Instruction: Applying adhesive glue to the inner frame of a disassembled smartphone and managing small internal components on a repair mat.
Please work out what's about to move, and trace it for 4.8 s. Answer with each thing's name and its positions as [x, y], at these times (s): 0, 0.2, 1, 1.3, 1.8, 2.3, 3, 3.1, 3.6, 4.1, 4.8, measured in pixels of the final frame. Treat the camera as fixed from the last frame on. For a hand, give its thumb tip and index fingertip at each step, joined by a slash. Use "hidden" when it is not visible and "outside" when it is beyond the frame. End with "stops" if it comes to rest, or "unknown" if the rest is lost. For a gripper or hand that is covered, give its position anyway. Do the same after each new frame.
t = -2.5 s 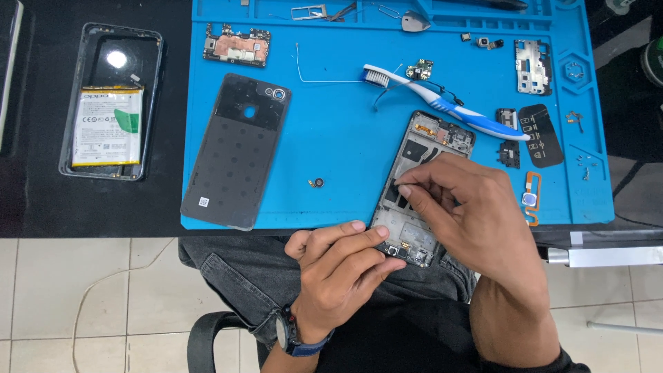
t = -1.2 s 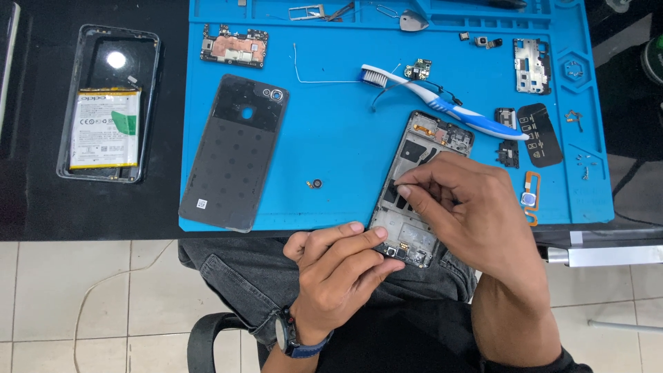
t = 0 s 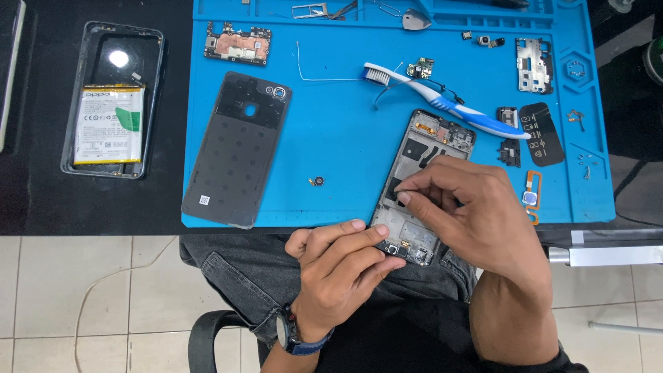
right hand: [402, 195]/[400, 191] [401, 194]/[399, 191] [399, 198]/[396, 195] [398, 199]/[396, 196] [405, 185]/[405, 185] [400, 184]/[401, 183] [401, 180]/[401, 183] [408, 178]/[408, 180] [408, 164]/[409, 167] [401, 173]/[401, 178] [399, 177]/[403, 180]

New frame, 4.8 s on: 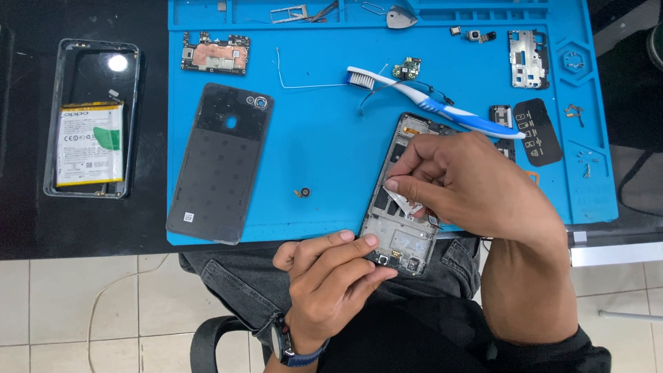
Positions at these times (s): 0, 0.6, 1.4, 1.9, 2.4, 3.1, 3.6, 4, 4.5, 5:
right hand: [388, 186]/[392, 188] [388, 187]/[392, 191] [387, 187]/[390, 192] [387, 188]/[391, 193] [385, 199]/[384, 199] [385, 199]/[383, 200] [393, 188]/[398, 188] [392, 190]/[395, 187] stops

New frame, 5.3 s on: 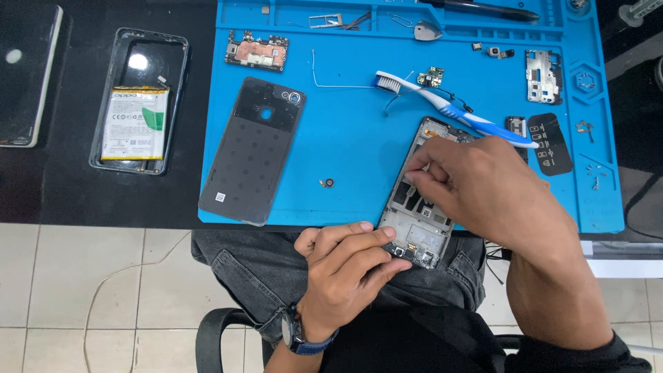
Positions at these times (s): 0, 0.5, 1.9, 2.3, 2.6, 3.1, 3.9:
right hand: [411, 183]/[412, 178] [407, 194]/[407, 189] [408, 186]/[411, 179] [403, 195]/[405, 190] [407, 188]/[408, 183] [407, 183]/[408, 180] [425, 176]/[425, 164]

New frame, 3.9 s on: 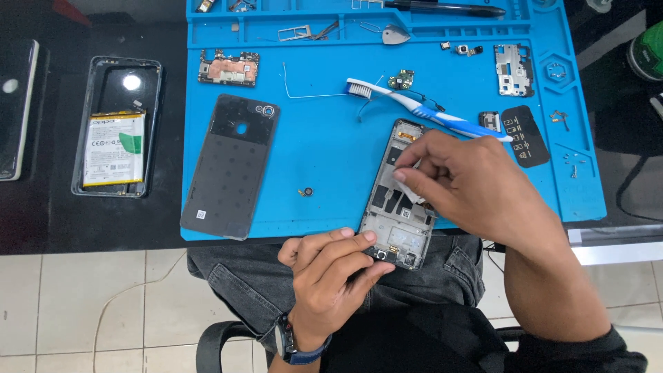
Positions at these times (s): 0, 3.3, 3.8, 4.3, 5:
silver razor blade: [402, 183] hidden hidden hidden [638, 164]

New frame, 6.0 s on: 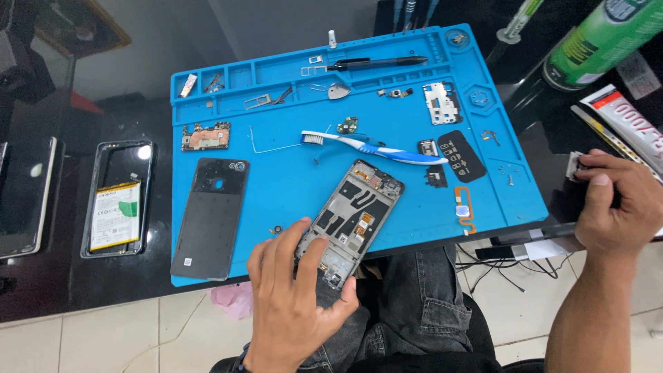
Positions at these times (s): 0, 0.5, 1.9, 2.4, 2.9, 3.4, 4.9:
disassembled smartphone inner frame: [350, 224] [348, 218] [326, 230] [342, 217] [346, 201] [341, 209] [341, 209]
yellow T-7000 glue tube: hidden hidden hidden hidden hidden [529, 351] [434, 341]
left hand: [349, 276]/[327, 243] [340, 258]/[339, 214] [308, 229]/[300, 202] [344, 265]/[309, 219] [355, 236]/[339, 193] [360, 333]/[336, 271] [355, 339]/[357, 324]
right hand: [604, 171]/[580, 175] [619, 173]/[614, 157] unknown

